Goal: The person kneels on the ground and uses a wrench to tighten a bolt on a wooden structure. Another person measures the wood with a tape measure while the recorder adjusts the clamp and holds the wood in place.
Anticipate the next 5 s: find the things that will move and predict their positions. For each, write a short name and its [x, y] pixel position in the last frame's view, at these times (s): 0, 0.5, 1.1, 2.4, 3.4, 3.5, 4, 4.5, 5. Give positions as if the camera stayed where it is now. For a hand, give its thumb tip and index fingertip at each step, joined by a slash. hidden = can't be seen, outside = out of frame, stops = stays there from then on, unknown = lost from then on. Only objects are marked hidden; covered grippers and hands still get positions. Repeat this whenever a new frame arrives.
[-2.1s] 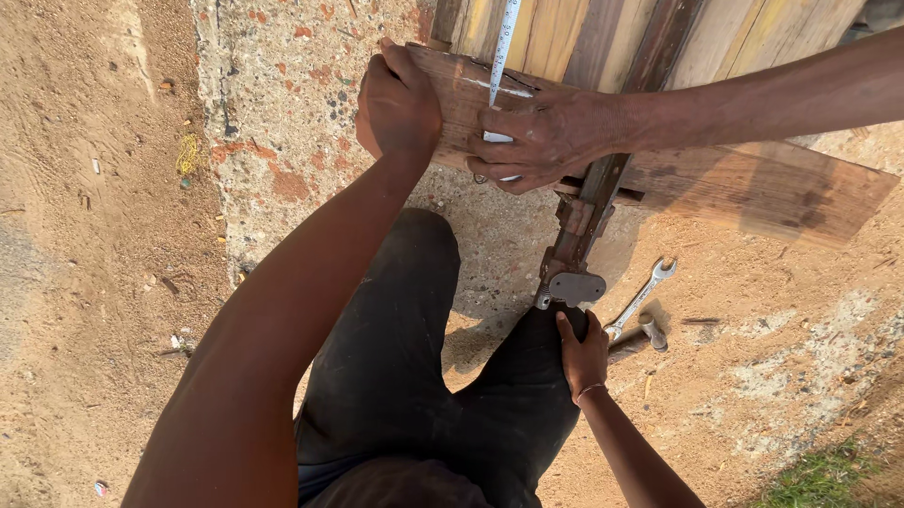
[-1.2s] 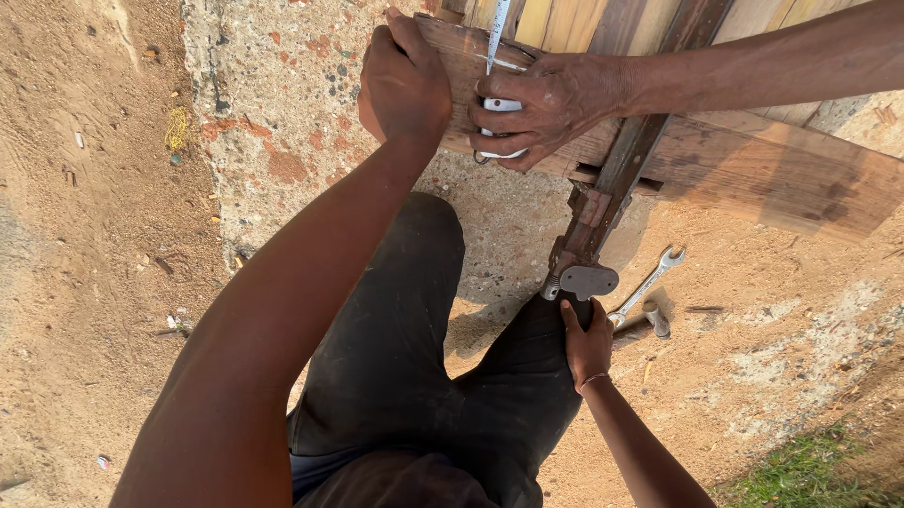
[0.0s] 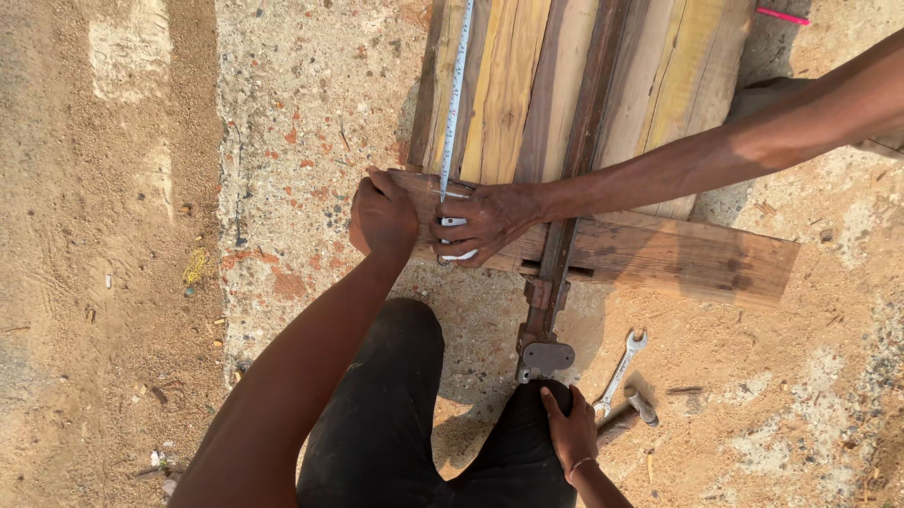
wooden-handled hammer: [619, 421] [619, 421] [619, 421] [628, 393] [621, 445] [621, 473] [609, 350] [643, 338] [649, 355]
left hand: [375, 168]/[388, 189] [381, 165]/[391, 181] [368, 154]/[376, 164] [365, 153]/[369, 169] [352, 162]/[365, 167] [352, 162]/[368, 166] [362, 159]/[374, 163] [382, 163]/[397, 183] [388, 158]/[404, 178]
right hand: [545, 387]/[573, 387] [544, 387]/[575, 382] [618, 348]/[642, 358] [639, 371]/[636, 378] [617, 433]/[615, 445] [616, 447]/[615, 456] [605, 347]/[603, 358] [641, 371]/[640, 366] [645, 331]/[643, 343]

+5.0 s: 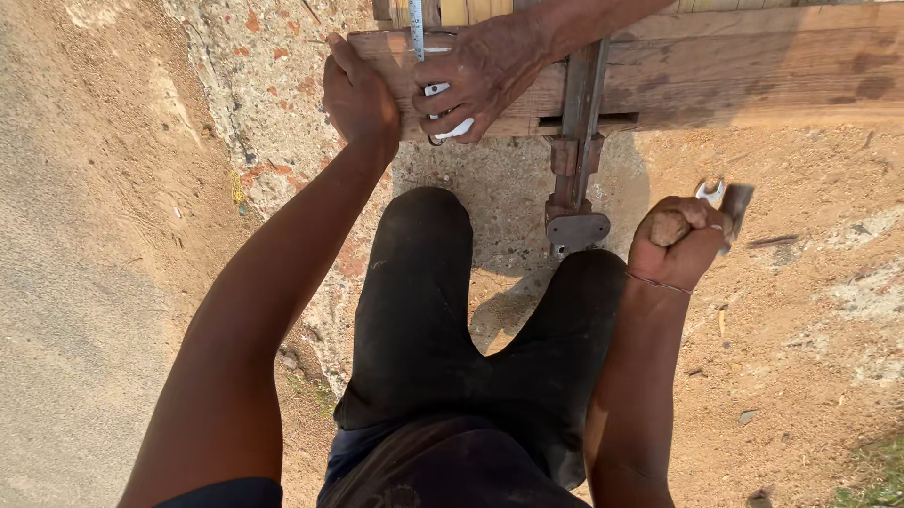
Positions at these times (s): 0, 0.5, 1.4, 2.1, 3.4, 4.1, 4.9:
silver open-ended wrench: [709, 195] [709, 195] [688, 229] [648, 290] [587, 266] [525, 310] [506, 273]
wooden-handled hammer: [706, 223] [703, 217] [707, 293] stops
left hand: [335, 44]/[371, 65] [332, 47]/[368, 67] [314, 59]/[337, 59] [341, 49]/[357, 54] [360, 52]/[347, 70] [314, 46]/[329, 43] [318, 50]/[327, 43]
right hand: [703, 194]/[700, 209] [690, 227]/[687, 235] [655, 256]/[672, 256] [667, 324]/[669, 300] [597, 275]/[593, 260] [443, 371]/[475, 336] [422, 284]/[452, 276]

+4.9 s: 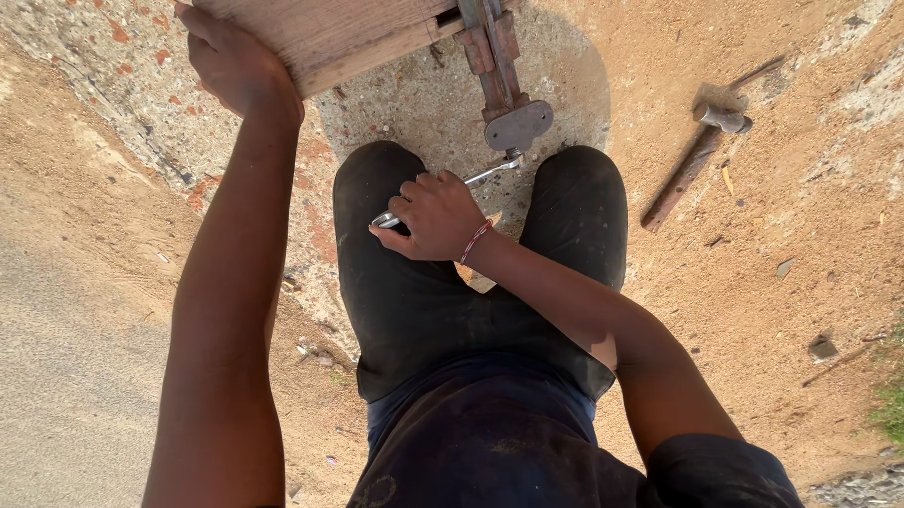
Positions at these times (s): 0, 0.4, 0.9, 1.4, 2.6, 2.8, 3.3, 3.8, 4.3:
silver open-ended wrench: [449, 190] [458, 191] [519, 186] [462, 169] [467, 173] [467, 183] [476, 195] [504, 171] [513, 162]
left hand: [178, 14]/[197, 8] [179, 14]/[205, 9] [173, 13]/[197, 9] [172, 7]/[192, 19] [187, 2]/[213, 20] outside/[245, 53] outside/[245, 53] outside [517, 131]/[517, 120]
right hand: [376, 231]/[407, 214] [372, 227]/[374, 207] [441, 227]/[465, 241] [364, 216]/[397, 207] [368, 237]/[417, 229] [377, 231]/[405, 233] [415, 264]/[427, 268] [464, 260]/[477, 255] [503, 260]/[530, 232]

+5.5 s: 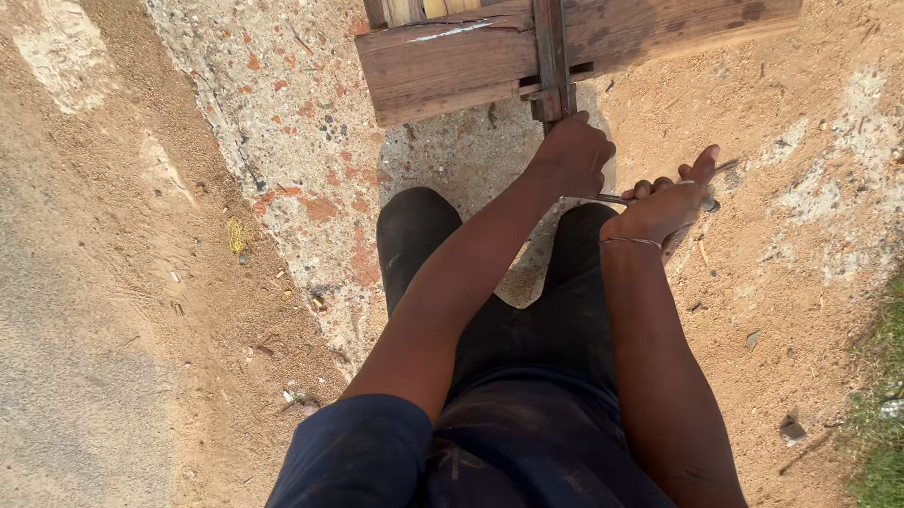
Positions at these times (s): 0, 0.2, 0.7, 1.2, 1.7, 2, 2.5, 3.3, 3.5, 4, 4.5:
silver open-ended wrench: [621, 199] [618, 200] [626, 185] [619, 173] [595, 165] [583, 174] [587, 166] [735, 154] [689, 170] [592, 211] [511, 200]
left hand: [585, 178]/[587, 173] [586, 172]/[590, 168] [575, 175]/[576, 169] [583, 167]/[583, 165] [575, 172]/[573, 170] [590, 166]/[586, 159] [598, 161]/[597, 159] [599, 159]/[597, 155] [610, 124]/[605, 87] [600, 116]/[586, 70] [550, 117]/[531, 63]
right hand: [704, 149]/[680, 166] [665, 131]/[680, 143] [668, 112]/[675, 119] [681, 126]/[700, 100] [610, 108]/[624, 84] [597, 112]/[600, 99] [611, 124]/[628, 124] [734, 133]/[715, 135] [747, 144]/[725, 143] [569, 231]/[585, 202] [439, 227]/[446, 221]

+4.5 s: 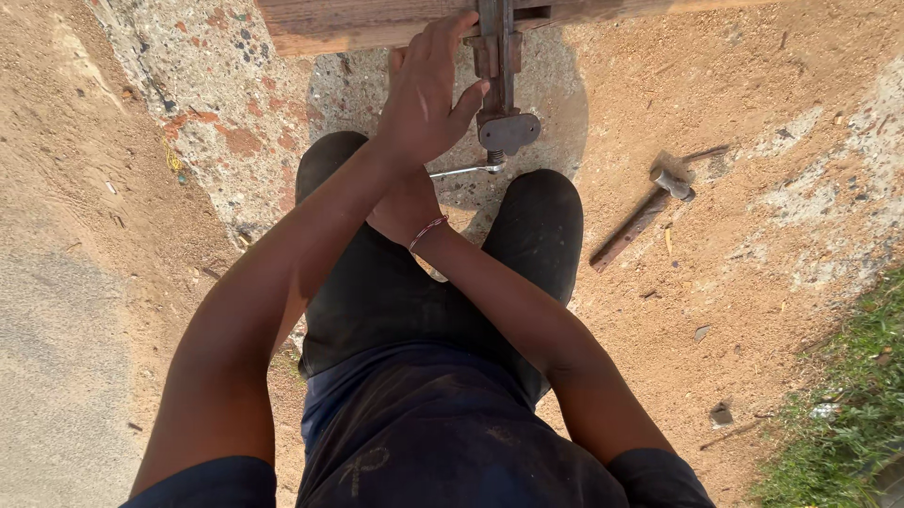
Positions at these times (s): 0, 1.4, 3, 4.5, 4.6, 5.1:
silver open-ended wrench: [441, 174] hidden hidden [482, 220] stops
wooden-handled hammer: [637, 220] [637, 220] [637, 220] [637, 220] [637, 236] [628, 248]
left hand: [486, 89]/[467, 16] [520, 158]/[521, 151] [520, 169]/[523, 152] [607, 273]/[606, 250] [559, 219]/[571, 170] outside
right hand: [353, 193]/[364, 186] [378, 250]/[374, 248] unknown

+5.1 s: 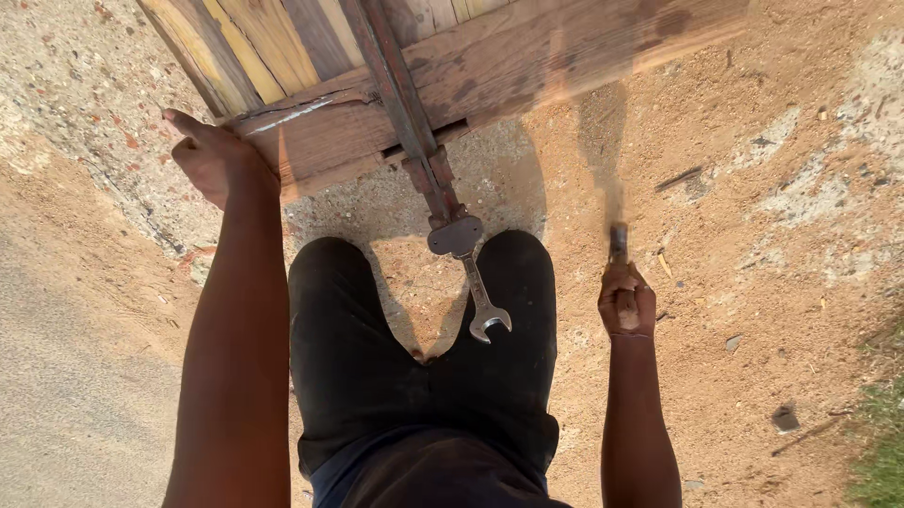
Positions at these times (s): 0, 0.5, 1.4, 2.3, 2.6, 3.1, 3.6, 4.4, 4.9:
silver open-ended wrench: [477, 289] [477, 289] [477, 289] [477, 289] [477, 289] [477, 289] [477, 289] [477, 289] [484, 271]
wooden-handled hammer: [621, 274] [557, 193] [599, 290] [578, 341] [534, 215] [596, 269] [553, 240] [594, 202] [560, 224]
left hand: [169, 115]/[200, 138] [213, 100]/[246, 132] [247, 97]/[262, 122] [250, 115]/[266, 135] [217, 144]/[238, 122] [225, 129]/[250, 122] [206, 104]/[242, 104] [322, 148]/[253, 143] [513, 278]/[524, 287]
right hand: [633, 265]/[625, 262] [568, 190]/[565, 191] [593, 288]/[597, 295] [568, 216]/[564, 217] [557, 214]/[553, 222] [589, 280]/[579, 300] [573, 204]/[578, 216] [592, 207]/[596, 204] [531, 223]/[560, 190]

